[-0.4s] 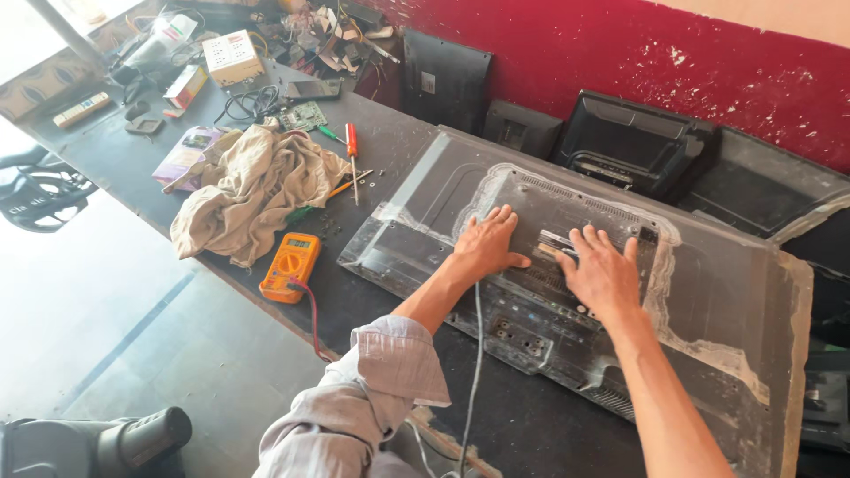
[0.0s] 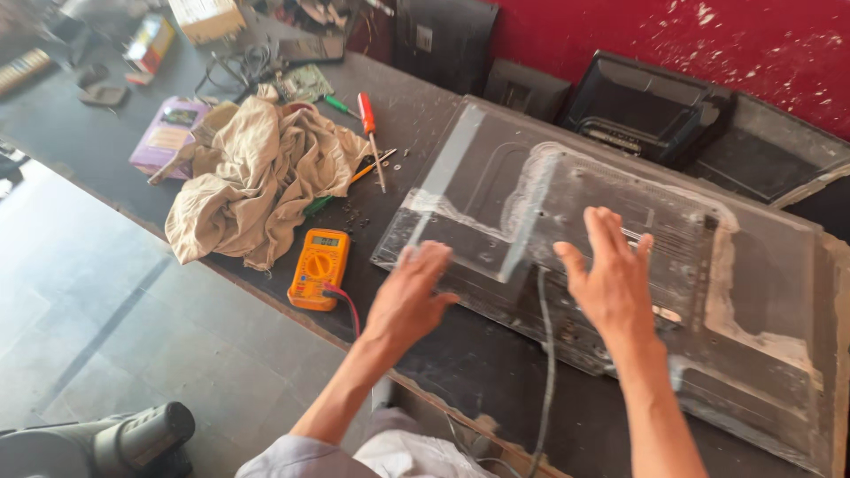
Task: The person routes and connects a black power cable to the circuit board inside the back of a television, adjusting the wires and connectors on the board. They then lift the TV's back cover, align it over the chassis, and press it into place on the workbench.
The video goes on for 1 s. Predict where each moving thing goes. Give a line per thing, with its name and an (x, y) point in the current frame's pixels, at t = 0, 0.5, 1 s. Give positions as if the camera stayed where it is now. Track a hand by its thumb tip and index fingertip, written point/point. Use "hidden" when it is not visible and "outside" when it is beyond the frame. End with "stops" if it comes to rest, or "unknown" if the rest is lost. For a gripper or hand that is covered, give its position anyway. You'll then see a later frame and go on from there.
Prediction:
left hand: (450, 294)/(445, 247) (353, 270)/(344, 228) (407, 304)/(427, 222)
right hand: (560, 243)/(591, 208) (458, 249)/(485, 216) (456, 318)/(480, 273)

